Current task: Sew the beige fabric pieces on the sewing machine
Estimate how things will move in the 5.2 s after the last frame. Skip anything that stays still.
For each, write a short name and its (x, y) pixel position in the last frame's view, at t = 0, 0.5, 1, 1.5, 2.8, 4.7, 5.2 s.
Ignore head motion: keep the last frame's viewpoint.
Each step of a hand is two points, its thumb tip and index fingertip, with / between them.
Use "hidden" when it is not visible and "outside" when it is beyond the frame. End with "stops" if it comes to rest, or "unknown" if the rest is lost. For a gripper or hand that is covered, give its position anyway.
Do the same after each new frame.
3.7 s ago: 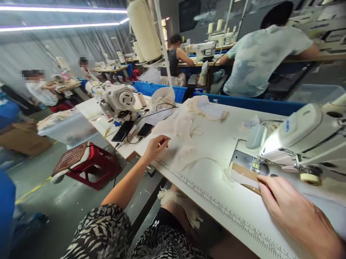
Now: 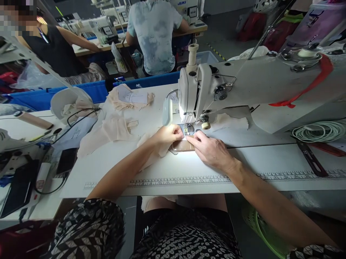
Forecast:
sheer beige fabric piece: (152, 150) (151, 142) (147, 145) (148, 144) (147, 142) (156, 145) (156, 145)
left hand: (183, 138)/(179, 138) (180, 142)/(186, 143) (184, 145)/(184, 144) (186, 143)/(185, 142) (183, 138)/(186, 137) (139, 145)/(144, 142) (140, 149)/(144, 145)
right hand: (198, 144)/(188, 140) (194, 144)/(187, 142) (203, 139)/(193, 137) (203, 140)/(194, 140) (202, 127)/(201, 134) unknown

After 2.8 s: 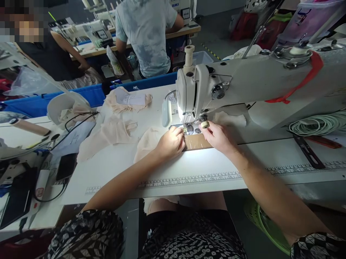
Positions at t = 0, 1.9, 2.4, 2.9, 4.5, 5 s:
sheer beige fabric piece: (147, 144) (156, 147) (156, 147) (156, 147) (158, 205) (165, 194)
white fabric piece: hidden hidden hidden hidden (197, 199) (189, 184)
left hand: (182, 138)/(185, 137) (139, 147)/(144, 144) (140, 151)/(143, 147) (126, 148)/(129, 146) (140, 212)/(139, 211) (155, 193)/(153, 193)

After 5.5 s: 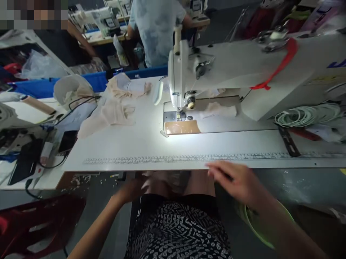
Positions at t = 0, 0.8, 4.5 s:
sheer beige fabric piece: (107, 117) (107, 117) (132, 129)
white fabric piece: (219, 111) (208, 113) (178, 132)
right hand: (207, 170)/(201, 168) (213, 114)/(211, 116) (205, 140)/(196, 134)

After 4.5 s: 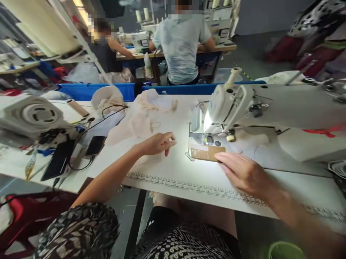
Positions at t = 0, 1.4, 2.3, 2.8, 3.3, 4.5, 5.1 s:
sheer beige fabric piece: (159, 147) (174, 152) (171, 149) (173, 147) (172, 147) (170, 153) (154, 171)
white fabric piece: (201, 154) (197, 154) hidden hidden hidden (193, 149) (193, 155)
left hand: (174, 141)/(173, 143) (194, 143)/(193, 146) (194, 154)/(198, 151) (198, 149)/(200, 147) (199, 149)/(202, 148) (184, 136)/(182, 141) (165, 151)/(164, 155)
right hand: (228, 167)/(218, 158) (210, 159)/(200, 153) (204, 154)/(198, 147) (217, 147)/(211, 147) unknown

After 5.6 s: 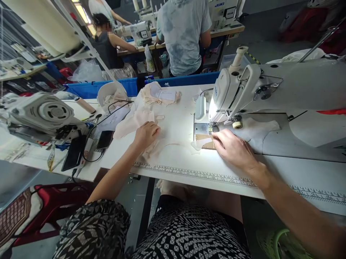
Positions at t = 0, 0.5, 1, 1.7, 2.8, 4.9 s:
sheer beige fabric piece: (154, 150) (162, 147) (173, 142) (174, 138) (168, 134) (173, 151)
white fabric piece: (202, 143) (199, 143) (200, 143) (202, 144) hidden (191, 151)
right hand: (215, 138)/(210, 139) (215, 148)/(202, 146) (209, 148)/(201, 144) (217, 145)/(208, 143) (219, 140)/(211, 138) (174, 175)/(175, 155)

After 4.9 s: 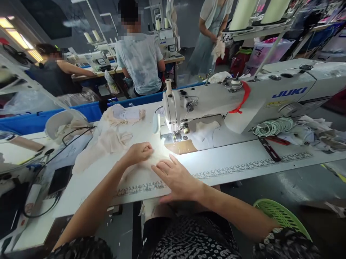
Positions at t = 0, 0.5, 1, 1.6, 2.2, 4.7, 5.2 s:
sheer beige fabric piece: (147, 167) (147, 211) (165, 206) (165, 206) (165, 206) hidden hidden
white fabric piece: (165, 162) (180, 212) hidden hidden hidden hidden hidden
white fabric piece: (205, 133) (205, 133) (205, 133) (204, 136) (188, 141) hidden (172, 151)
sheer beige fabric piece: (102, 145) (102, 145) (102, 145) (102, 145) (102, 145) (104, 148) (145, 161)
right hand: (154, 191)/(151, 170) (184, 195)/(182, 206) (197, 189)/(194, 189) (207, 139)/(208, 142) (200, 141)/(198, 139) unknown

